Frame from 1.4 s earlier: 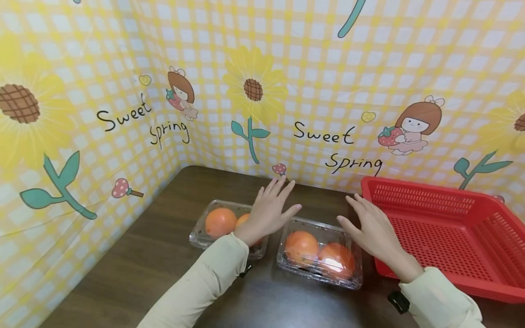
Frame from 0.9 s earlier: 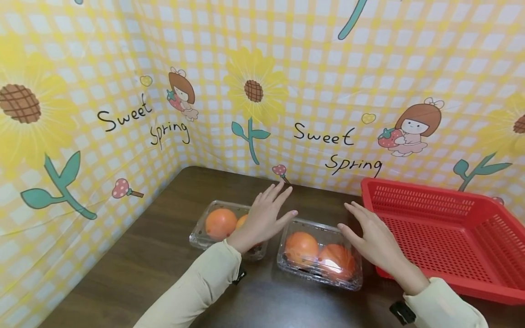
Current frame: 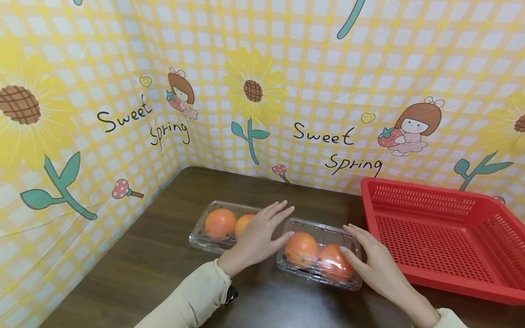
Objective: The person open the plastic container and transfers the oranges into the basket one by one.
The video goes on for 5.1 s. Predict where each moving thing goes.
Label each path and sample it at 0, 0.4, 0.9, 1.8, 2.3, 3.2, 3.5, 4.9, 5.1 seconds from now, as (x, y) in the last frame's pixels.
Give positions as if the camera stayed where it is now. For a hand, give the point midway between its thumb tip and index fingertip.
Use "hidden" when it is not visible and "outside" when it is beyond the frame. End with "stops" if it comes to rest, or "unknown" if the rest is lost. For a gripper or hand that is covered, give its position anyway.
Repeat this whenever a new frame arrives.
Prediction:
left hand: (284, 219) (284, 226) (283, 234) (284, 248) (283, 253) unknown
right hand: (332, 237) (329, 245) (330, 256) (334, 265) (338, 269) (341, 275) stops

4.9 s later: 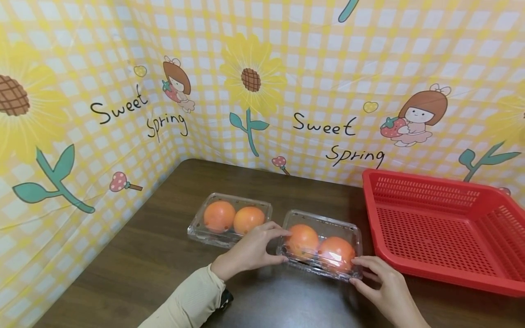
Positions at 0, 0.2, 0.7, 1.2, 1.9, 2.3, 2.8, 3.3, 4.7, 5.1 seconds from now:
left hand: (280, 245) (280, 245) (280, 244) (279, 244) (278, 243) (277, 243) (277, 244) (277, 245) (274, 253) (274, 253)

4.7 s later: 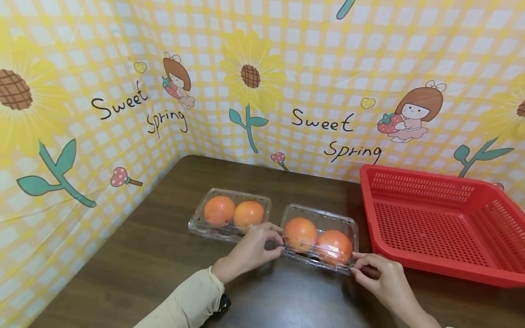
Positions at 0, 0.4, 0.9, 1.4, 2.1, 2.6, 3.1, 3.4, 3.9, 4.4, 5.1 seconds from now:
left hand: (273, 247) (273, 246) (273, 247) (273, 246) (274, 245) (273, 243) (275, 240) (275, 236) (275, 226) (279, 211) (283, 190)
right hand: (344, 269) (343, 268) (343, 268) (342, 269) (343, 267) (344, 267) (346, 262) (346, 259) (348, 250) (355, 231) (357, 209)

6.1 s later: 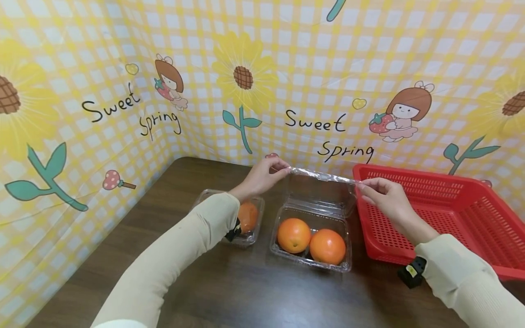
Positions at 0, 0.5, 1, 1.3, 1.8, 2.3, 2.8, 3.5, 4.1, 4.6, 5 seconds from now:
left hand: (281, 170) (283, 163) (283, 160) (284, 160) (283, 160) (282, 164) (281, 165) (281, 164) (281, 162) (278, 175) (275, 192)
right hand: (349, 184) (348, 175) (346, 173) (346, 173) (343, 179) (343, 178) (345, 174) (341, 178) (333, 184) (331, 196) (323, 206)

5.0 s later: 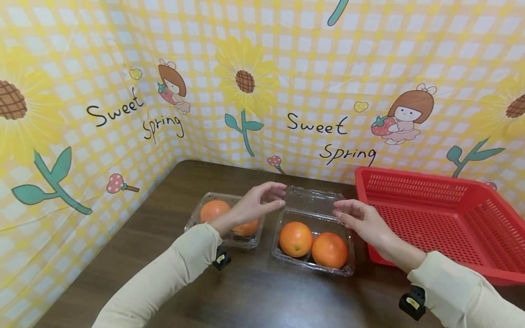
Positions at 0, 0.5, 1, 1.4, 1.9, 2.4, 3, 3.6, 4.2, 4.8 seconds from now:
left hand: (277, 195) (277, 215) (280, 221) (282, 225) (283, 227) (284, 230) (283, 230) stops
right hand: (325, 209) (320, 215) (319, 218) (318, 219) (319, 221) (320, 223) (320, 226) (322, 228) (320, 232) (320, 235)

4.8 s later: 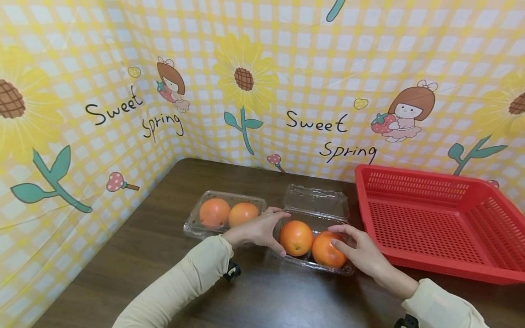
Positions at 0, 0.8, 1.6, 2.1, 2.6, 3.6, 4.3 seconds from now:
right hand: (319, 233) (319, 235) (320, 239) (320, 241) stops

